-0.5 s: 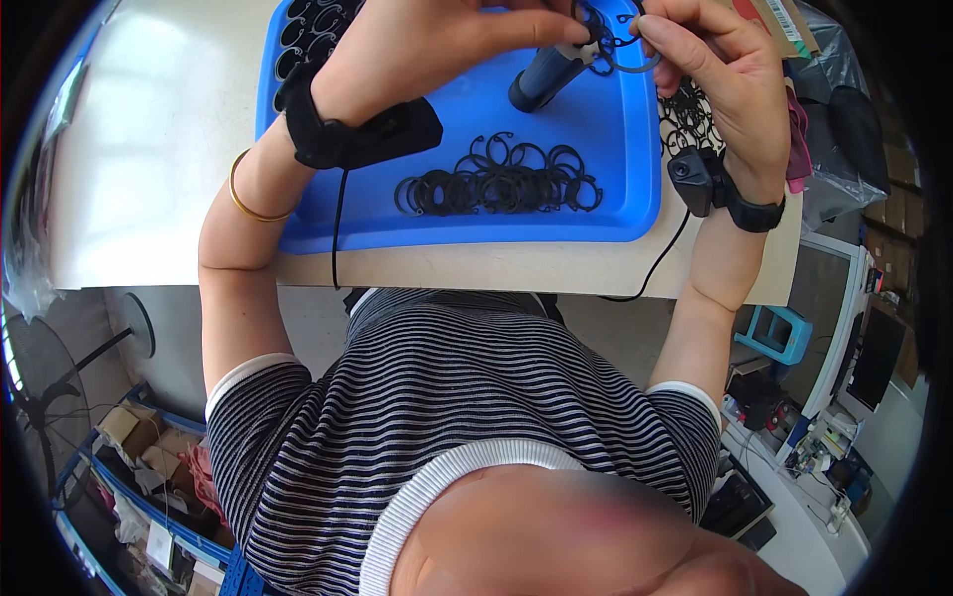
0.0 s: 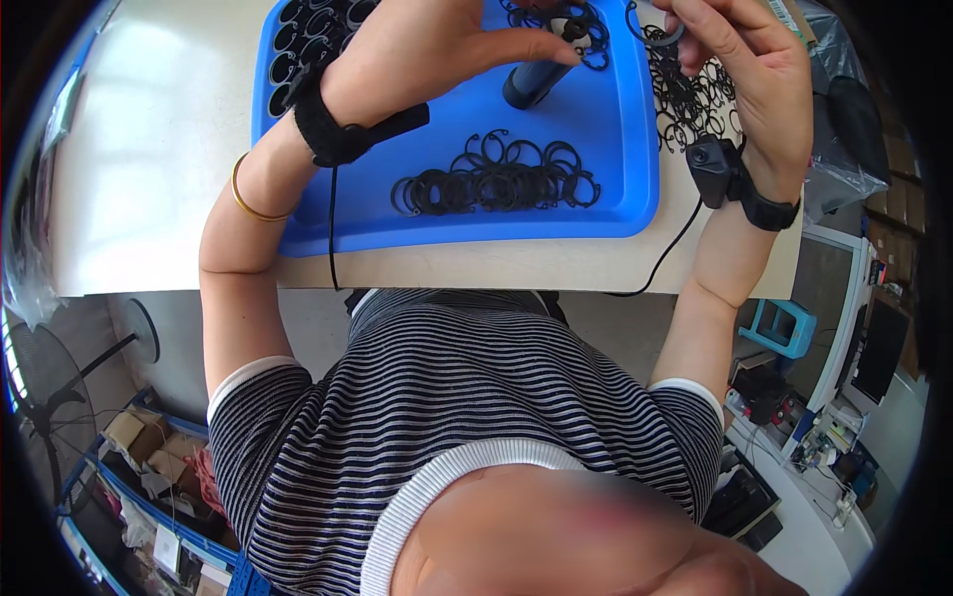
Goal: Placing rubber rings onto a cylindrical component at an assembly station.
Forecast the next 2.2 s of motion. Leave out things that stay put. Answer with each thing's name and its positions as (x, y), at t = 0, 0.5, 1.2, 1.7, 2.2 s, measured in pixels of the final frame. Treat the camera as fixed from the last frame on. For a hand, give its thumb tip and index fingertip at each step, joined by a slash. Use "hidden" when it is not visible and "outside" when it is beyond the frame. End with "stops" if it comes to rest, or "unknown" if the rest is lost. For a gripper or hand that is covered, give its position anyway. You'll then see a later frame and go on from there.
black open ring: (654, 19) (643, 24) (639, 23) (613, 24) (560, 23)
left hand: (562, 51)/outside (551, 58)/outside (568, 49)/outside (562, 25)/outside (550, 3)/outside
right hand: outside/(661, 0) outside/(652, 4) (661, 2)/outside (645, 9)/outside (619, 18)/(613, 12)

